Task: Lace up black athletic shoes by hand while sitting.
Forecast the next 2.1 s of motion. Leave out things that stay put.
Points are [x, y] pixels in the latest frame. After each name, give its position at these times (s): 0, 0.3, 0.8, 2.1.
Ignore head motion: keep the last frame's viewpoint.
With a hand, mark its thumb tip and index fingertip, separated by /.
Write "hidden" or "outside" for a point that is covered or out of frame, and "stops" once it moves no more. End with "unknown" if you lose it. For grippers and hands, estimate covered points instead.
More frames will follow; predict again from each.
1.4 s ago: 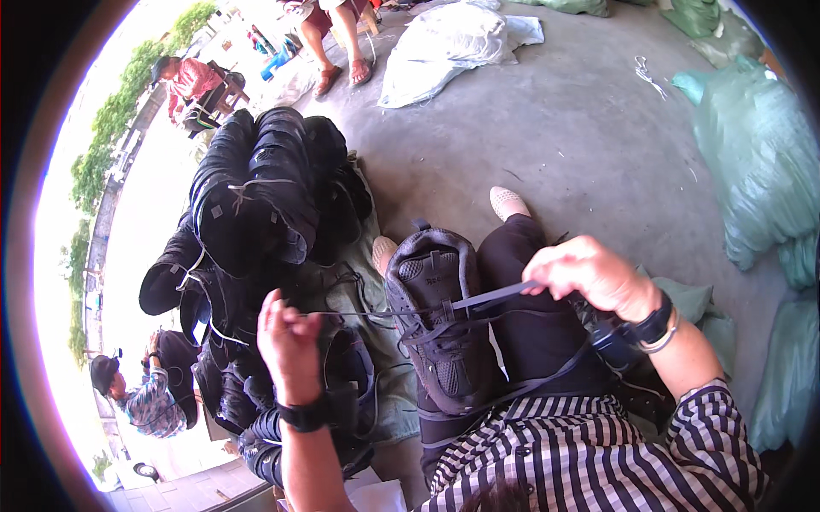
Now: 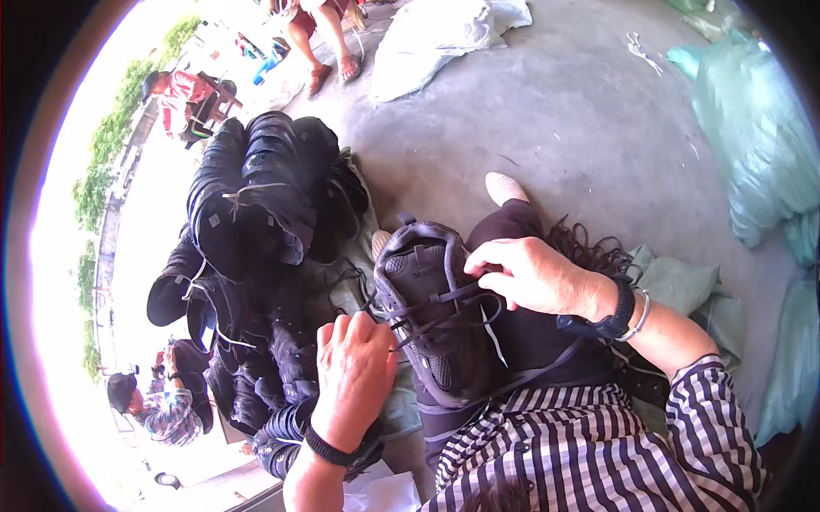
black shoelace: [438, 301] [439, 301] [446, 299] [459, 307]
left hand: [398, 353]/[391, 347] [395, 338]/[391, 336] [413, 338]/[408, 333] [399, 322]/[392, 324]
right hand: [486, 275]/[475, 268] [489, 287]/[480, 277] [497, 280]/[498, 277] [511, 330]/[499, 318]

